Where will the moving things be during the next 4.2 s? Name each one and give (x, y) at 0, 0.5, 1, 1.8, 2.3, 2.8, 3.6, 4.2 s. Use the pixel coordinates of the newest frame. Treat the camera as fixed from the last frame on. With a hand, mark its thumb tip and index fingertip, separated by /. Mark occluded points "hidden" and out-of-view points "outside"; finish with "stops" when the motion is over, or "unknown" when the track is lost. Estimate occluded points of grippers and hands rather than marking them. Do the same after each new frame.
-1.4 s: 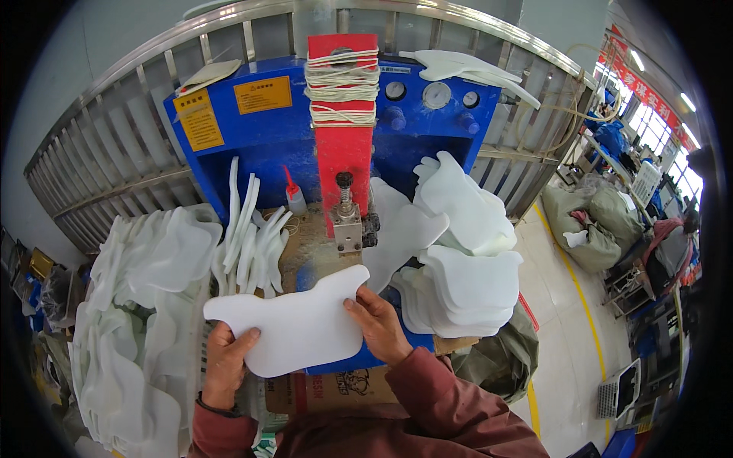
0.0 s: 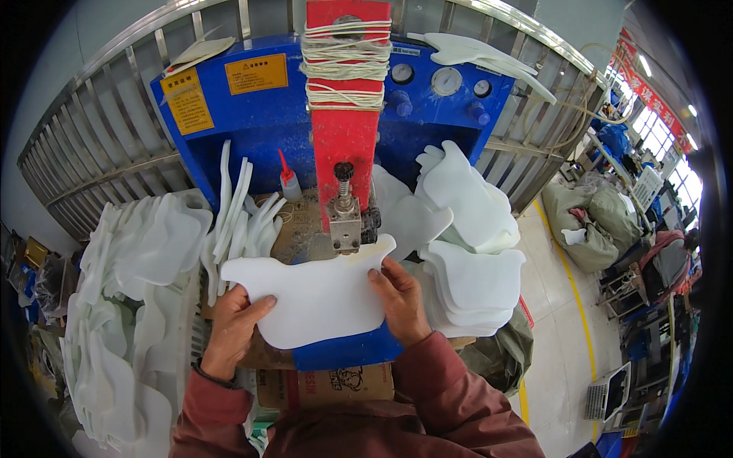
wide white contoured foam panel: (317, 299) (343, 288) (329, 282) (366, 290) (383, 296) (401, 303) (370, 334) (334, 354)
left hand: (271, 298)/(272, 281) (298, 285)/(301, 272) (281, 274)/(282, 269) (315, 285)/(318, 268) (335, 288)/(337, 270) (356, 295)/(358, 270) (315, 333)/(319, 320) (246, 283)/(230, 259)
right hand: (373, 273)/(366, 259) (400, 264)/(393, 252) (384, 258)/(378, 248) (426, 272)/(417, 259) (443, 282)/(435, 269) (460, 289)/(452, 277) (425, 322)/(418, 310) (399, 355)/(399, 346)

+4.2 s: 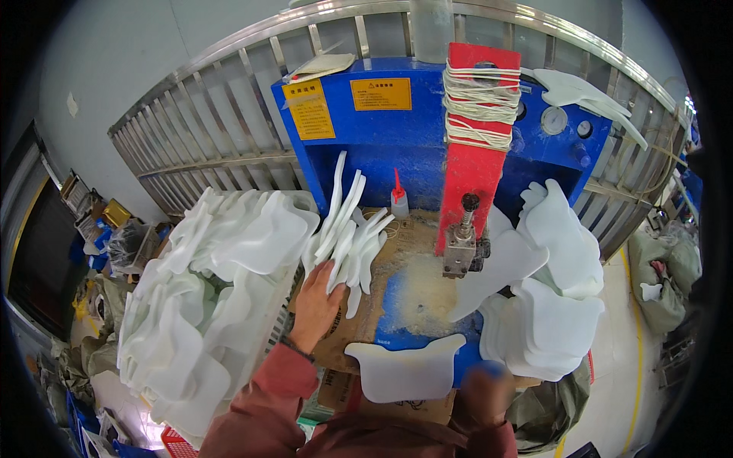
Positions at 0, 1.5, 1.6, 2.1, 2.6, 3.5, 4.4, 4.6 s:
wide white contoured foam panel: (407, 372) (407, 372) (407, 372) (399, 373) (418, 367) (402, 372) (393, 380) (393, 382)
narrow wavy white foam strip: (337, 191) (326, 185) (326, 182) (372, 288) (395, 399) (391, 359) (392, 351) (392, 352)
left hand: (342, 288)/(331, 263) (313, 206)/(313, 194) (310, 198)/(311, 188) (325, 294)/(335, 284) (381, 388)/(392, 381) (345, 364)/(349, 352) (348, 355)/(350, 346) (347, 353)/(348, 344)
right hand: (468, 383)/(470, 375) (446, 388)/(446, 377) (452, 391)/(452, 381) (420, 394)/(420, 370) (397, 426)/(397, 388) (402, 400)/(393, 370) (401, 382)/(394, 359) (402, 379)/(394, 358)

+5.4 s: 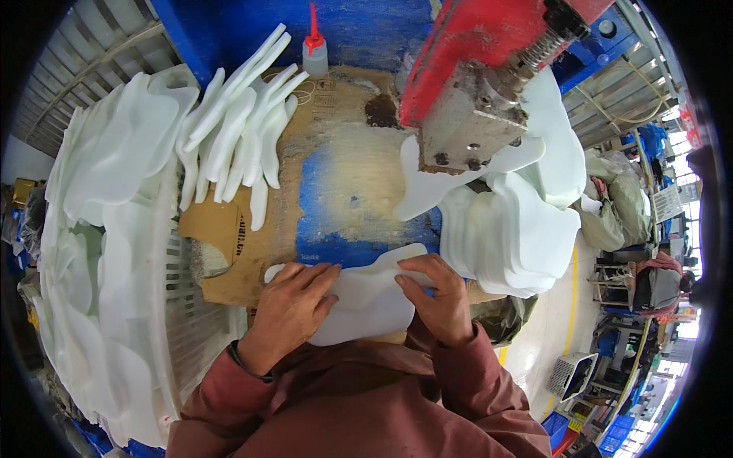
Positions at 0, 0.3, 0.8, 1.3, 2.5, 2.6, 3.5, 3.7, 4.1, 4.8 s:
wide white contoured foam panel: (360, 311) (363, 309) (363, 310) (381, 309) (378, 304) (381, 302) (348, 266) (308, 298) (327, 324) hidden
narrow wavy white foam strip: (357, 289) (356, 284) (356, 283) (373, 273) (378, 269) (378, 266) hidden hidden hidden hidden
left hand: (326, 298)/(335, 272) (332, 298)/(337, 268) (333, 298)/(335, 269) (373, 297)/(380, 278) (370, 296)/(379, 279) (364, 293)/(371, 280) (326, 252)/(333, 234) (301, 246)/(309, 216) (277, 301)/(305, 280) (393, 385)/(376, 372)
right hand: (400, 282)/(401, 269) (397, 268)/(399, 256) (394, 263)/(393, 245) (402, 262)/(406, 239) (416, 251)/(426, 246) (408, 249)/(417, 248) (375, 229)/(380, 221) (359, 265)/(361, 248) (395, 336)/(408, 300) (420, 378)/(421, 358)

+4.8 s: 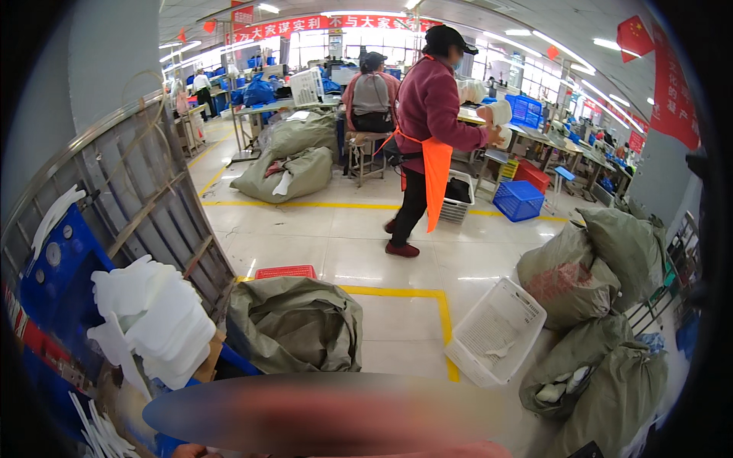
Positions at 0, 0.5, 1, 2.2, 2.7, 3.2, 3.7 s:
left hand: (221, 454)/outside outside/(225, 442) (212, 451)/(212, 449) outside/(200, 457) unknown
right hand: (218, 437)/(203, 431) (229, 452)/(210, 447) (205, 419)/(198, 411) (208, 376)/(209, 378) (192, 405)/(186, 400) (201, 425)/(197, 422) (201, 444)/(195, 446)

